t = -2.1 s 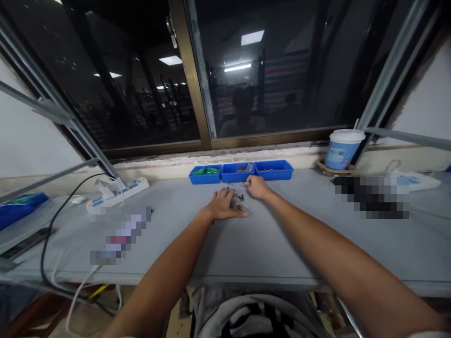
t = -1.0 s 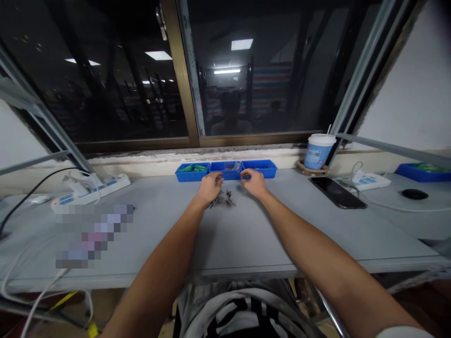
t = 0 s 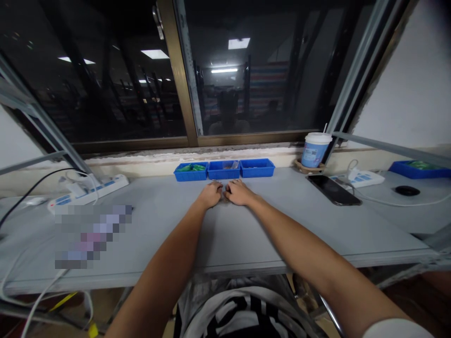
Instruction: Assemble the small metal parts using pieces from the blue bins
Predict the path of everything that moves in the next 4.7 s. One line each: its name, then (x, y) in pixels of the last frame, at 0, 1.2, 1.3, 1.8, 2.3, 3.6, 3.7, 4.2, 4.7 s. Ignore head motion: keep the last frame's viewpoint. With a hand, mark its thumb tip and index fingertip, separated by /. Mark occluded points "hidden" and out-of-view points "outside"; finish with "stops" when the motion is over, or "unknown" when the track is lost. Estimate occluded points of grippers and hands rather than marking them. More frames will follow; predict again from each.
left hand: (220, 189)/(225, 188) (226, 182)/(226, 184) (225, 181)/(226, 183) (223, 180)/(223, 175) (217, 183)/(220, 180) (225, 180)/(228, 182) (226, 180)/(227, 181) (226, 179)/(228, 178) (211, 183)/(214, 177)
right hand: (224, 192)/(226, 191) (228, 175)/(231, 185) (229, 174)/(231, 186) (234, 179)/(232, 177) (246, 180)/(249, 166) (228, 179)/(229, 187) (229, 176)/(230, 186) (228, 177)/(230, 178) (248, 179)/(248, 164)

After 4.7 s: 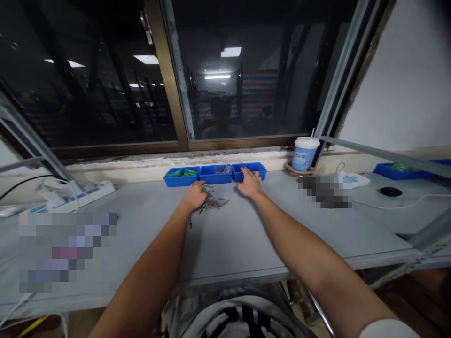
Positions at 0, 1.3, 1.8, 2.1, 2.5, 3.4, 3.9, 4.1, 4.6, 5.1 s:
pile of small dark metal parts: (211, 201) (220, 194) (220, 193) (221, 193) (221, 195) (213, 201) (209, 202) (219, 197) (227, 196) (228, 196)
left hand: (203, 189)/(207, 183) (221, 195)/(220, 184) (217, 195)/(223, 185) (219, 196)/(225, 187) (218, 188)/(221, 188) (214, 189)/(213, 185) (211, 232)/(208, 196) (225, 217)/(220, 189) (236, 205)/(229, 187) (237, 204)/(232, 185)
right hand: (240, 184)/(241, 168) (221, 193)/(221, 193) (223, 190)/(222, 192) (224, 189)/(223, 192) (224, 183)/(223, 188) (239, 179)/(243, 166) (213, 205)/(218, 189) (218, 198)/(219, 191) (227, 191)/(224, 193) (227, 193)/(226, 194)

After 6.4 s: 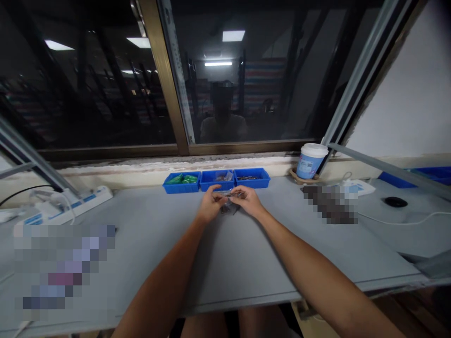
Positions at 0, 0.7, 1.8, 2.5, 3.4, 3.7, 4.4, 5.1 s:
small clear plastic bag of parts: (225, 193) (220, 179) stops
left hand: (228, 199)/(222, 187) (216, 187)/(214, 177) (221, 204)/(218, 198) (231, 201)/(232, 200) (229, 198)/(229, 196) (223, 197)/(222, 192) (227, 203)/(225, 196) (226, 198)/(225, 192)
right hand: (230, 199)/(231, 195) (238, 197)/(235, 194) (242, 203)/(240, 205) (234, 193)/(236, 202) (233, 194)/(233, 195) (248, 189)/(249, 176) (235, 195)/(236, 187) (232, 198)/(231, 200)

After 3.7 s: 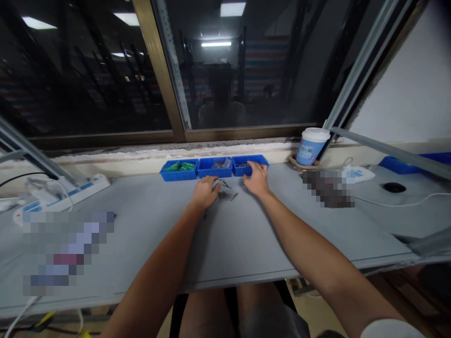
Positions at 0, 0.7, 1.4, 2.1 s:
pile of small dark metal parts: (225, 192) (226, 189) (226, 187) (215, 196)
right hand: (246, 175)/(247, 162) (233, 181)/(234, 173) (230, 184)/(229, 187) (226, 182)/(225, 181)

